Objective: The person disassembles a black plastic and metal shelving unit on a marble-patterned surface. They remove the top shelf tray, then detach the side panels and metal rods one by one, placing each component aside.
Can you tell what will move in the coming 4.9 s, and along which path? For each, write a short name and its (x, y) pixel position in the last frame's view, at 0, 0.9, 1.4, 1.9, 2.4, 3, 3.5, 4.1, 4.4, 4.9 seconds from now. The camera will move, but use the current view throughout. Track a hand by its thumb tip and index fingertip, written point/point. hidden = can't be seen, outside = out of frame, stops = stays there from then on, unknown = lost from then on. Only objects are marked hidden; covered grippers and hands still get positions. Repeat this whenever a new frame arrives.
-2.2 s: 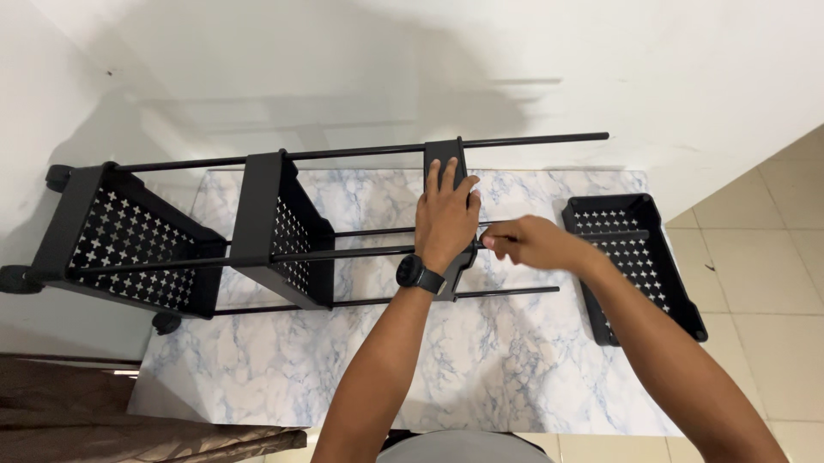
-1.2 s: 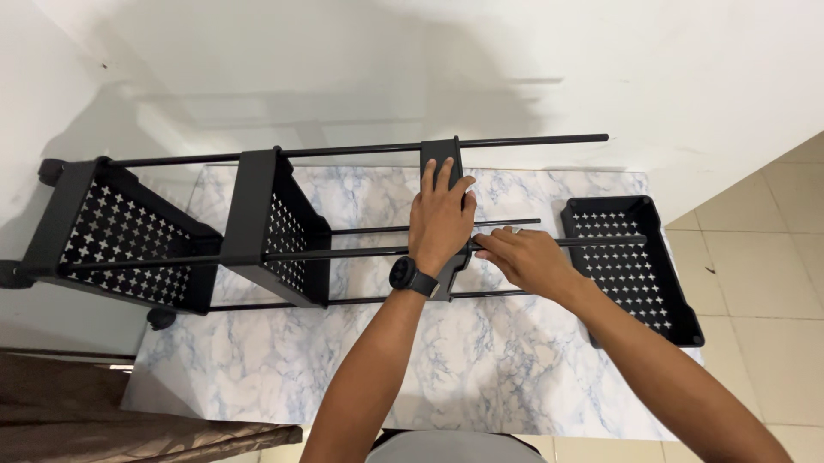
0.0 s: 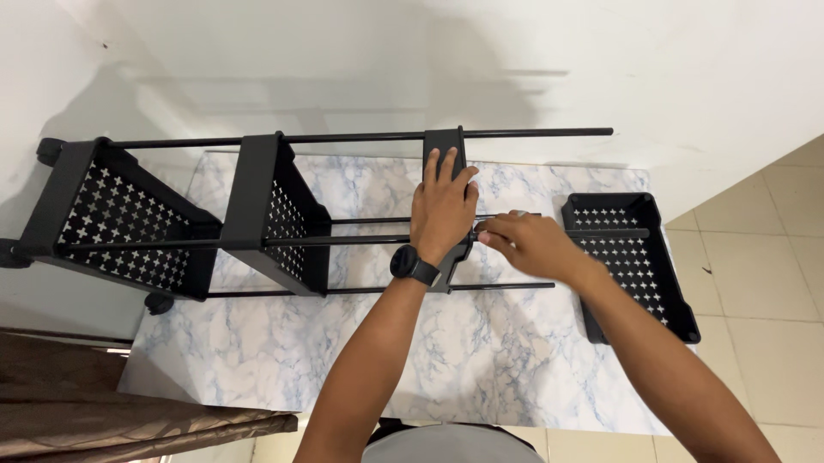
right hand: (481, 240)/(484, 233) (488, 248)/(485, 232) (483, 247)/(481, 232) (488, 239)/(496, 250) (488, 245)/(495, 236) (488, 249)/(489, 234) (485, 257)/(484, 236) (486, 250)/(488, 233) (489, 236)/(491, 233) (487, 245)/(491, 232)

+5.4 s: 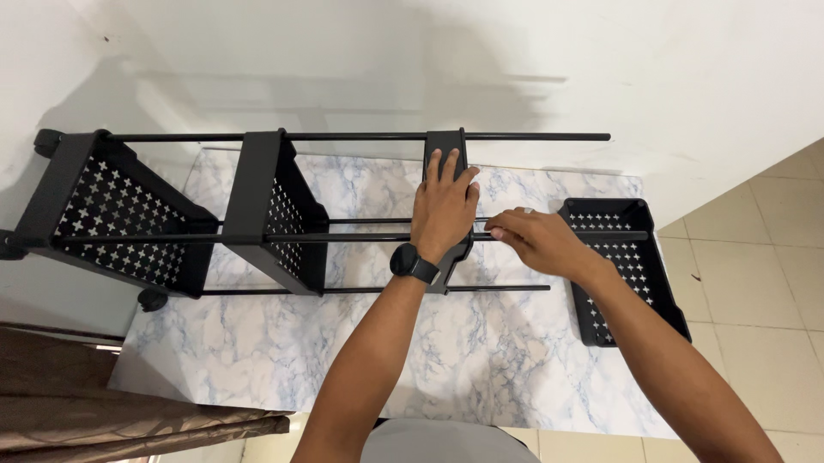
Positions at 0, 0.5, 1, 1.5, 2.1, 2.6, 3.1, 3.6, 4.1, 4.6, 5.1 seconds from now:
black metal rod: (561, 235) (562, 235) (568, 237) (632, 257) (607, 265) (629, 268) hidden hidden hidden hidden hidden
left hand: (475, 187)/(474, 168) (473, 186)/(472, 170) (473, 186)/(473, 170) (467, 185)/(468, 169) (457, 185)/(457, 167) (459, 186)/(457, 169) (462, 186)/(459, 170) (401, 224)/(398, 211) (320, 287)/(267, 285) (314, 287)/(285, 278) (312, 292)/(285, 281)
right hand: (491, 237)/(492, 229) (491, 236)/(491, 231) (514, 234)/(513, 231) (603, 254)/(604, 243) (614, 308)/(610, 301) (617, 307)/(630, 293) (606, 294)/(613, 284) (486, 309)/(483, 297) (451, 297)/(460, 273) (446, 292)/(452, 287) (456, 288)/(470, 307)

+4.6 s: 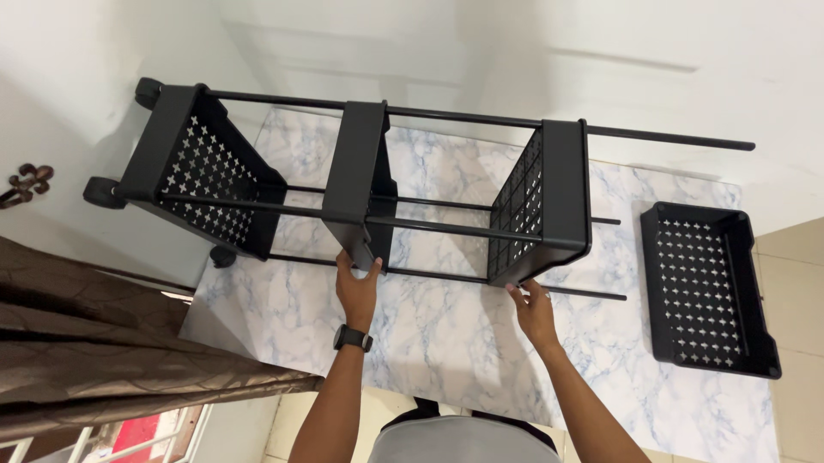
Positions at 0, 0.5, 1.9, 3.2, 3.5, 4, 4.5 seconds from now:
black wheeled shelving unit: (360, 186) (364, 193) (383, 202) (363, 196) stops
black metal rod: (572, 291) (572, 291) (572, 291) (572, 291) (597, 286) stops
left hand: (380, 261)/(352, 247) (381, 266)/(355, 252) (394, 216)/(368, 203) (500, 223)/(481, 197) (526, 229)/(509, 194) stops
right hand: (510, 286)/(516, 281) (525, 283)/(536, 305) (552, 240)/(556, 242) (553, 291)/(553, 270) (545, 289)/(544, 277) (545, 290)/(546, 277) (539, 284)/(541, 291)

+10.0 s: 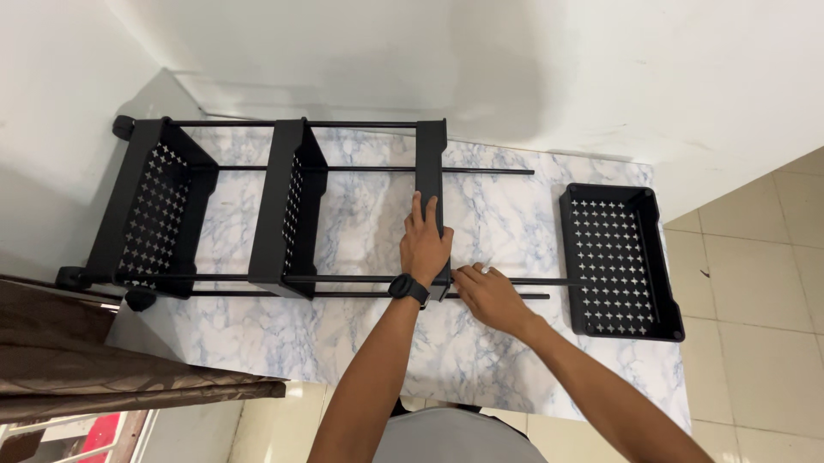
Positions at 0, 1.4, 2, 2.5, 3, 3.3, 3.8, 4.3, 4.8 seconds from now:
black metal rod: (519, 280) (519, 281) (519, 281) (516, 280) (514, 281) (512, 281) (512, 282) (516, 283) (601, 265)
right hand: (459, 289)/(455, 276) (475, 290)/(481, 276) (480, 288)/(485, 274) (487, 280)/(488, 277) (495, 284)/(501, 280) (499, 290)/(504, 277) (511, 287)/(515, 277) (525, 290)/(526, 280) (599, 296)/(604, 275)

